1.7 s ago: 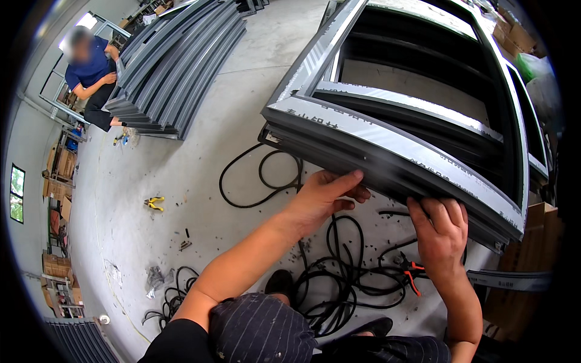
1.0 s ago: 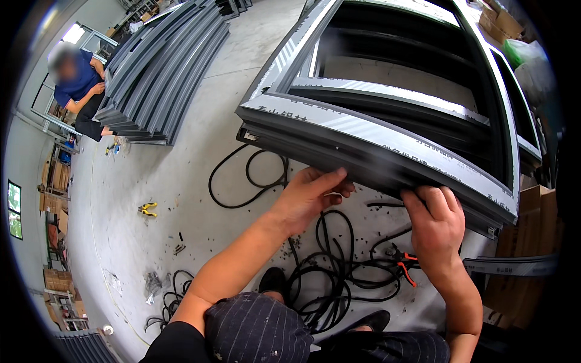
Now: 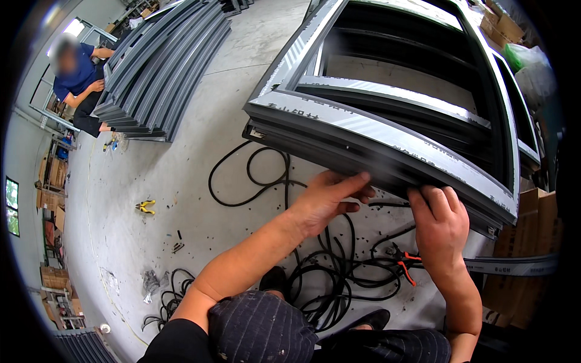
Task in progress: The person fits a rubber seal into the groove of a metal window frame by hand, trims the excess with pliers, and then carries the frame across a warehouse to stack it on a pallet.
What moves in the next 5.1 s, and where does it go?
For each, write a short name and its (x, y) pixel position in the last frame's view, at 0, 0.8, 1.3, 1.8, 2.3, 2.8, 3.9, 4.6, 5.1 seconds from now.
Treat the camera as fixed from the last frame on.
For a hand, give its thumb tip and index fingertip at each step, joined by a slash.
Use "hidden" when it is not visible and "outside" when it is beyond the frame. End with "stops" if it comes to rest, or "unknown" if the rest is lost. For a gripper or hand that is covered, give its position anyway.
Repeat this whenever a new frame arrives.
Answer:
dark grey metal window frame with white protective film: (401, 86) (408, 91) (414, 97) (430, 105) (428, 101) (431, 107) (433, 105) (420, 98) (440, 103)
left hand: (369, 177)/(371, 183) (398, 188)/(402, 194) (391, 202)/(402, 192) (386, 200)/(405, 192) (395, 208)/(411, 196) (401, 207)/(414, 194) (392, 217)/(385, 208) (414, 195)/(411, 199) (425, 196)/(421, 199)
right hand: (421, 210)/(418, 191) (423, 212)/(421, 198) (429, 220)/(428, 202) (432, 223)/(434, 205) (439, 220)/(440, 205) (439, 222)/(441, 207) (424, 228)/(429, 221) (437, 201)/(424, 212) (444, 203)/(429, 218)

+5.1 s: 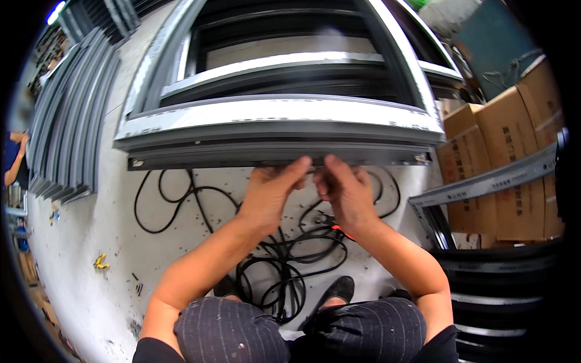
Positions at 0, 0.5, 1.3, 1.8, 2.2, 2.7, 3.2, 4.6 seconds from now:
dark grey metal window frame with white protective film: (283, 56) (298, 56) (298, 51) (266, 52) (236, 43) (272, 34) (330, 51) (314, 14)
left hand: (304, 157)/(304, 162) (300, 157)/(305, 169) (342, 155)/(344, 164) (179, 157)/(185, 165) (123, 166)/(136, 167) (160, 190)/(167, 188) (170, 140)/(189, 153) (197, 121)/(239, 142)
right hand: (332, 156)/(323, 177) (441, 159)/(433, 163) (428, 142)/(426, 143) (463, 148)/(460, 139) (438, 155)/(441, 138) (314, 152)/(324, 121) (303, 194)/(330, 173) (325, 203)/(337, 186)

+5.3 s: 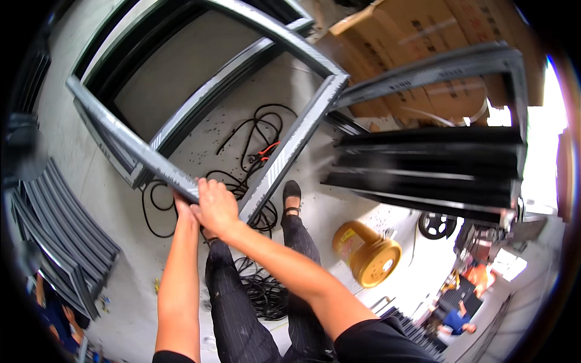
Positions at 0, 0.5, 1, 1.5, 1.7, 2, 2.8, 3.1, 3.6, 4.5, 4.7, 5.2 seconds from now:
dark grey metal window frame with white protective film: (213, 100) (194, 100) (184, 124) (171, 180) (167, 197) (181, 200) (281, 249) (322, 252) (449, 275) (445, 267) (443, 270) (447, 255)
left hand: (170, 181)/(194, 179) (145, 195)/(164, 195) (146, 231)/(163, 229) (65, 216)/(73, 205) (31, 203)/(44, 193) (30, 196)/(45, 186) (58, 282)/(73, 246) (158, 346)/(155, 289) (415, 326)/(406, 296) (321, 305)/(298, 305) (397, 300)/(383, 300) (422, 243)/(423, 251)
right hand: (196, 205)/(204, 184) (170, 224)/(179, 213) (174, 261)/(179, 254) (211, 332)/(214, 317) (219, 341)/(231, 322) (256, 332)/(273, 314) (345, 272)/(353, 253) (370, 247)/(368, 228) (457, 348)/(493, 317) (494, 277)/(491, 275) (481, 270)/(481, 269) (475, 270)/(473, 265)

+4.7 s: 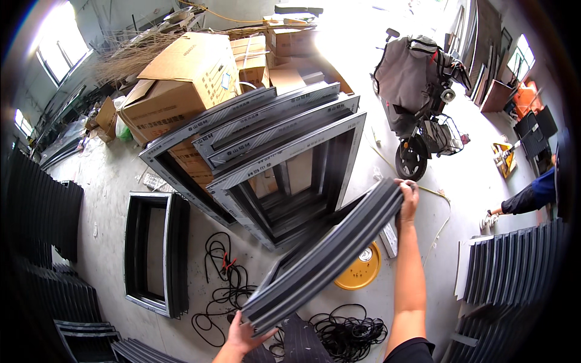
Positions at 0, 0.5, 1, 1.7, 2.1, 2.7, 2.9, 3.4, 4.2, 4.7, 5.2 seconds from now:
dark grey metal window frame with white protective film: (318, 254) (316, 237) (314, 209) (314, 209) (314, 209) hidden hidden hidden hidden hidden hidden
left hand: (238, 309)/(263, 313) (242, 266)/(258, 266) (252, 249)/(255, 250) (300, 174)/(294, 158) (277, 166)/(271, 152) (422, 232)/(415, 232) (419, 239)/(413, 240) (535, 214)/(534, 213) unknown
right hand: (404, 185)/(404, 184) (414, 185)/(407, 184) (334, 267)/(335, 267) (316, 349)/(312, 350) (328, 353)/(325, 355) (456, 299)/(452, 299) (474, 285)/(471, 285) (518, 273)/(518, 273) unknown

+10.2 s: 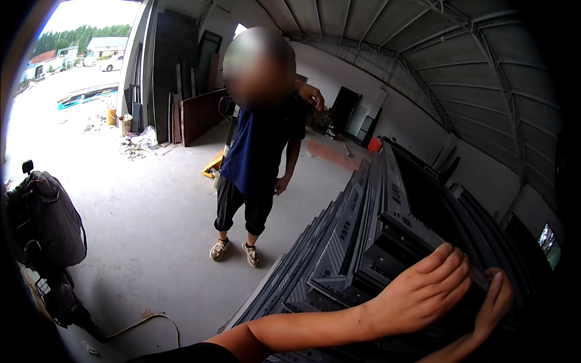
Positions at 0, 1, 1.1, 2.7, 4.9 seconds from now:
left hand: (460, 293)/(470, 271) (462, 292)/(471, 270) (463, 292)/(471, 271) (463, 295)/(471, 273) (429, 264)/(454, 243)

